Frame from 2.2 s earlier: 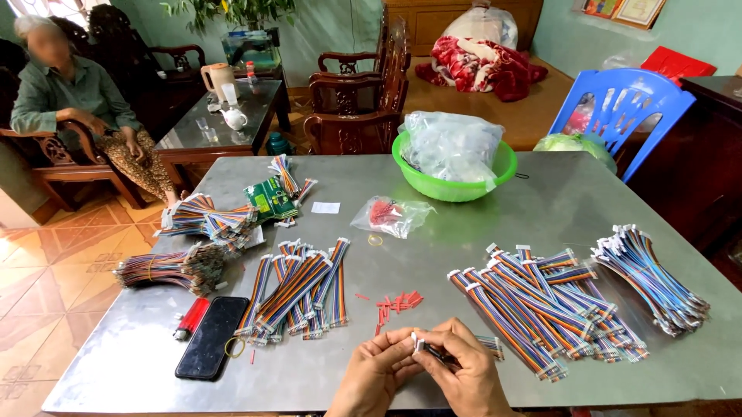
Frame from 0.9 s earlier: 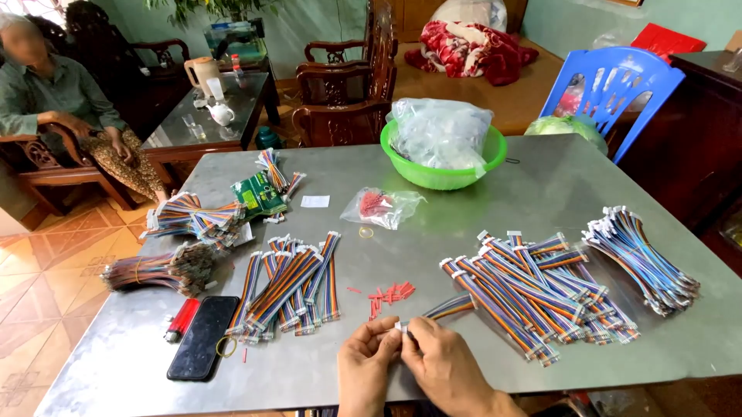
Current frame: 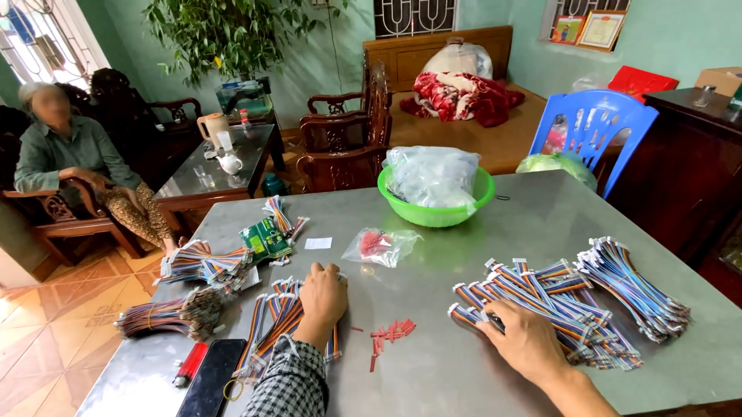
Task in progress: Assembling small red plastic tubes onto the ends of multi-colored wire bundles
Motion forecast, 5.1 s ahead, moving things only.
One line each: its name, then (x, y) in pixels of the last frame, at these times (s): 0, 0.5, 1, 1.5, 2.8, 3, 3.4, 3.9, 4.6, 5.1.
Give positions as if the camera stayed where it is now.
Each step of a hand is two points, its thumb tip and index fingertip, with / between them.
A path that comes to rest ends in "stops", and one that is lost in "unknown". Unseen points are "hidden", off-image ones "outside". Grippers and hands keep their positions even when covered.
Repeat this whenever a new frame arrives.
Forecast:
rainbow ribbon cable: (478, 321) (498, 343) (498, 343) (498, 343) (498, 343) (498, 343) (498, 343) (498, 343) (498, 343) hidden
rainbow ribbon cable: (323, 303) (324, 286) (327, 287) (378, 310) (439, 345) (462, 350) (463, 368) (459, 359) (452, 347) (424, 339)
small black tool with white tip: (494, 320) (382, 361) (435, 336) (431, 354) (426, 366) (416, 366) (415, 378) (422, 372) (413, 370) (440, 340)
left hand: (341, 279)/(336, 270) (325, 258)/(333, 251) (290, 279)/(293, 267) (334, 342)/(331, 326) (384, 359)/(385, 346) (393, 365)/(394, 353) (399, 367)/(406, 362) (399, 370)/(401, 359) (402, 372)/(403, 364) (387, 346)/(387, 334)
right hand: (481, 325)/(487, 314) (376, 374)/(364, 362) (434, 342)/(424, 346) (444, 356)/(436, 355) (411, 368)/(401, 345) (406, 372)/(396, 352) (403, 380)/(392, 351) (415, 372)/(429, 383) (414, 371)/(429, 380) (431, 347)/(433, 342)

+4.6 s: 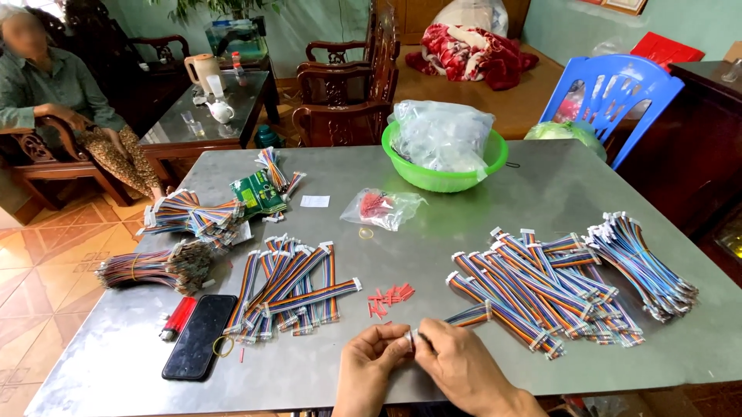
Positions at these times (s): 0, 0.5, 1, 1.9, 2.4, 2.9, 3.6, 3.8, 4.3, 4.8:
rainbow ribbon cable: (460, 317) (432, 308) (504, 293) stops
rainbow ribbon cable: (312, 298) (312, 298) (315, 294) (427, 295) (457, 324) (473, 314) (465, 315) (462, 316) (427, 311) (502, 314)
small black tool with white tip: (419, 338) (450, 311) (399, 322) (443, 336) (434, 336) (438, 328) (425, 333) (424, 333) (441, 312) (427, 323)
left hand: (408, 340)/(408, 331) (395, 314)/(395, 301) (361, 288)/(362, 279) (375, 303)/(375, 287) (408, 329)/(415, 320) (412, 328)/(414, 320) (414, 333)/(415, 325) (411, 328)/(411, 319) (400, 308)/(404, 301) (326, 257)/(325, 252)
right hand: (420, 340)/(435, 350) (440, 317)/(443, 312) (387, 333)/(390, 322) (438, 338)/(423, 308) (416, 342)/(409, 319) (433, 332)/(452, 346) (425, 338)/(438, 346) (423, 337)/(436, 346) (447, 318)/(438, 313) (418, 330)/(413, 327)

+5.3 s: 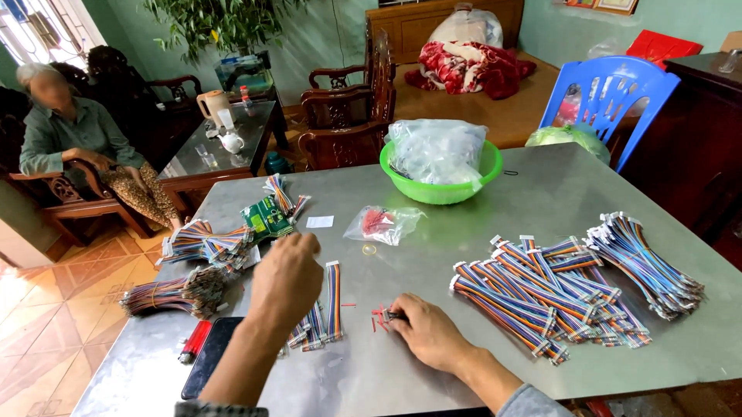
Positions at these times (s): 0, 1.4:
rainbow ribbon cable: (292, 272) (468, 337)
small black tool with white tip: (395, 315) (427, 353)
left hand: (302, 260)/(315, 254) (409, 340)/(414, 334)
right hand: (394, 321)/(396, 319) (413, 353)/(406, 326)

